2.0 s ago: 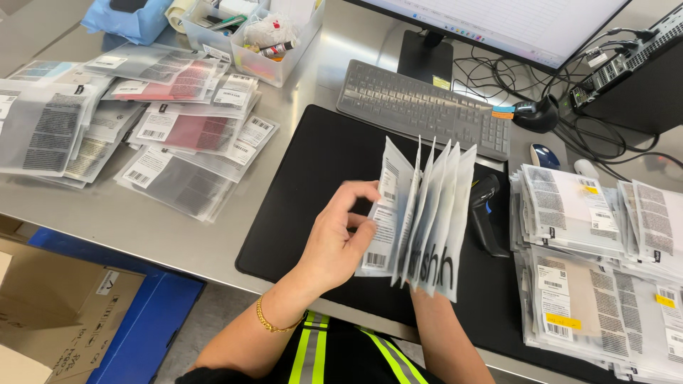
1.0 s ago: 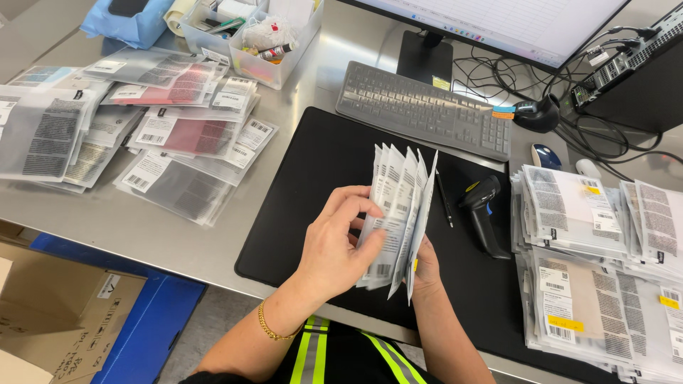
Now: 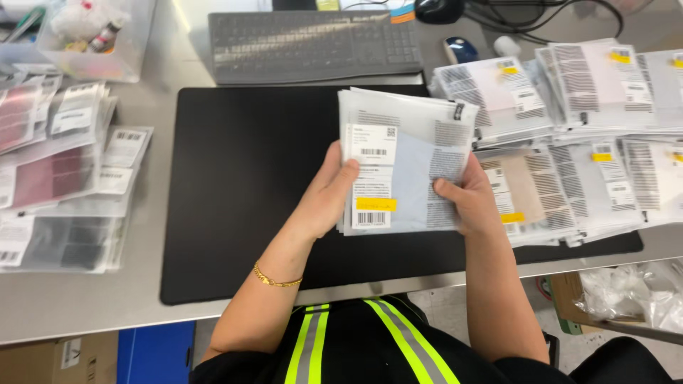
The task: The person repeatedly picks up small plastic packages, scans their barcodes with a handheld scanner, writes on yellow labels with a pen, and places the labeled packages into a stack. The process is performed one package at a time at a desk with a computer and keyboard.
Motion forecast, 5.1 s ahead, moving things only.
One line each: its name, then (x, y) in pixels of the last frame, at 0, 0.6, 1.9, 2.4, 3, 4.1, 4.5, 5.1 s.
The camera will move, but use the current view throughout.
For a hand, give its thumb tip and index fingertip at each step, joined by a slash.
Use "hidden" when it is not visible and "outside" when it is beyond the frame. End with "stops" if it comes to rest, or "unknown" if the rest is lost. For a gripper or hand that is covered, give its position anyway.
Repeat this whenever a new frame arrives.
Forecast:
bundle of light blue plastic packages: (406, 162) (582, 252) hidden hidden hidden hidden hidden (601, 55)
pink item in plastic package: (15, 117) (15, 117) (15, 117) outside (145, 127) (215, 147) stops
black handheld barcode scanner: (394, 133) (394, 133) (394, 133) (394, 133) (394, 133) (287, 172) (372, 111) (388, 119)
black pen: (354, 136) (354, 136) (354, 136) (354, 136) (354, 136) (354, 136) (354, 136) (332, 116)
left hand: (356, 165)/(362, 146) (519, 247)/(527, 214) (362, 182)/(333, 161) (50, 144)/(15, 124) (211, 119)/(210, 120) (251, 224)/(243, 197) (274, 229)/(270, 203) (303, 242)/(305, 208)
right hand: (436, 182)/(441, 146) (661, 203)/(560, 197) (470, 69)/(484, 53) (401, 123)/(421, 85) (368, 153)/(387, 122) (301, 169)/(301, 181) (366, 136)/(387, 114) (351, 136)/(353, 124)

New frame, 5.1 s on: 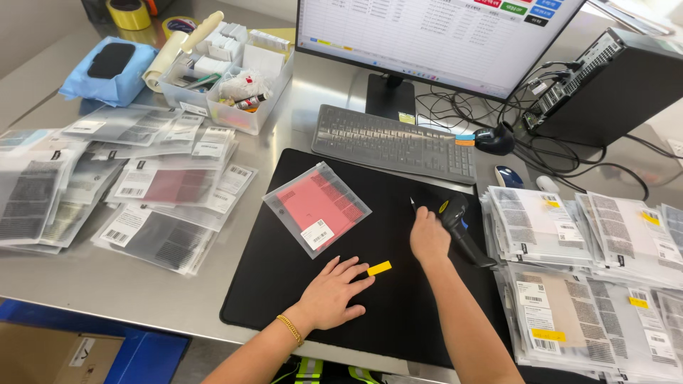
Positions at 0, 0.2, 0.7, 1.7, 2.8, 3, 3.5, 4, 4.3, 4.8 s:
black pen: (414, 206) (410, 242) (394, 263) (418, 267) (417, 264) (418, 262) (418, 269) stops
right hand: (418, 226)/(422, 216) (412, 238)/(409, 222) (380, 265)/(396, 258) (380, 265)/(382, 265) (384, 262)/(388, 265) (386, 262)/(389, 266) (394, 253)/(392, 253) (384, 265)/(388, 266) stops

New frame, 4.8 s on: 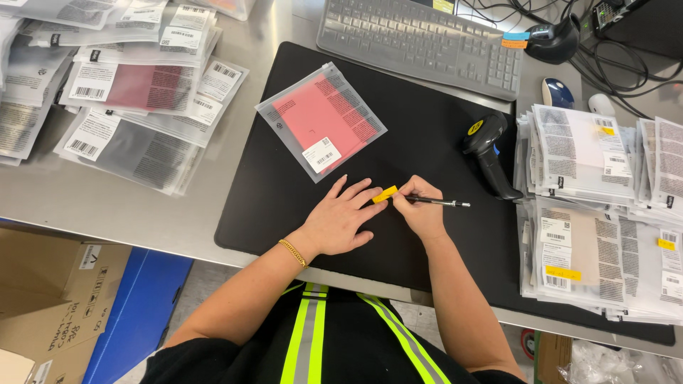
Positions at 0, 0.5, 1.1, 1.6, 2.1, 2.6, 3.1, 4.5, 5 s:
pink item in plastic package: (321, 121) (321, 121) (321, 121) (321, 121) (321, 121) (321, 121) (321, 121) (310, 121) (341, 109)
black pen: (435, 201) (438, 199) (437, 199) (438, 208) (417, 200) (429, 214) (413, 205) (368, 120) (415, 135)
yellow sticky label: (384, 194) (384, 194) (384, 194) (384, 194) (379, 194) (379, 195) (378, 193) (315, 158) (332, 147)
left hand: (369, 237)/(384, 204) (369, 237)/(384, 204) (368, 237)/(383, 204) (368, 237)/(382, 204) (368, 237)/(382, 204) (367, 238)/(381, 205) (367, 238)/(381, 203) (352, 204)/(335, 161) (321, 187)/(301, 146)
right hand: (396, 193)/(401, 197) (398, 192)/(405, 196) (400, 189)/(406, 194) (413, 183)/(408, 180) (397, 183)/(400, 182) (417, 184)/(407, 189) (395, 186)/(406, 189) (354, 118)/(375, 112) (385, 118)/(407, 115)

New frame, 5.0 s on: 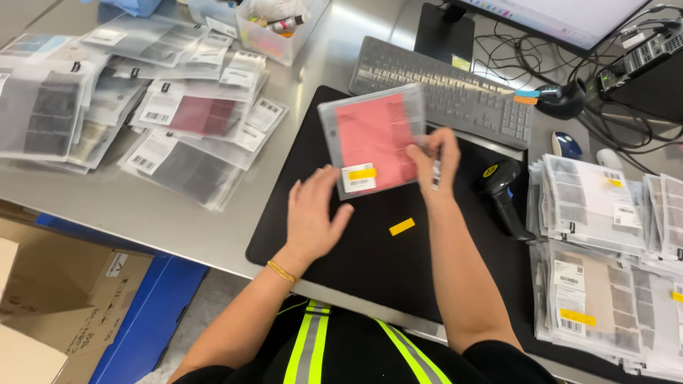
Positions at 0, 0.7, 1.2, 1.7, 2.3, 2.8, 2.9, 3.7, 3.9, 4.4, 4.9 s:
pink item in plastic package: (375, 141) (444, 198) (523, 321) outside outside (603, 272) stops
dark red item in plastic package: (192, 113) (192, 113) (192, 113) (192, 113) (192, 113) (192, 113) (192, 113) (301, 154) (353, 150) (393, 151) (393, 151)
black handheld barcode scanner: (502, 194) (502, 194) (502, 194) (502, 194) (502, 194) (502, 194) (502, 194) (501, 192) (495, 188) (410, 205) (491, 203)
black pen: (437, 167) (509, 261) (643, 361) (657, 355) outside (591, 331) (578, 316) (493, 221) (491, 214) (442, 230) (478, 230)
yellow sticky label: (362, 174) (429, 232) (496, 319) (658, 318) outside (626, 272) stops
left hand: (350, 209)/(336, 171) (392, 229)/(390, 218) (428, 313)/(428, 304) (474, 276)/(479, 285) (398, 258)/(404, 253) (357, 233)/(356, 216) (336, 208)/(332, 187) (334, 173)/(332, 175) (403, 179)/(394, 160) (390, 277)/(401, 244) (396, 268)/(410, 242)
right hand: (409, 151)/(430, 150) (491, 235)/(511, 237) (585, 330)/(599, 322) (596, 330)/(641, 341) (653, 378)/outside (529, 264)/(551, 275) (507, 250)/(529, 259) (477, 219)/(502, 220) (480, 213)/(500, 213) (416, 224)/(427, 219) (466, 221)/(490, 219)

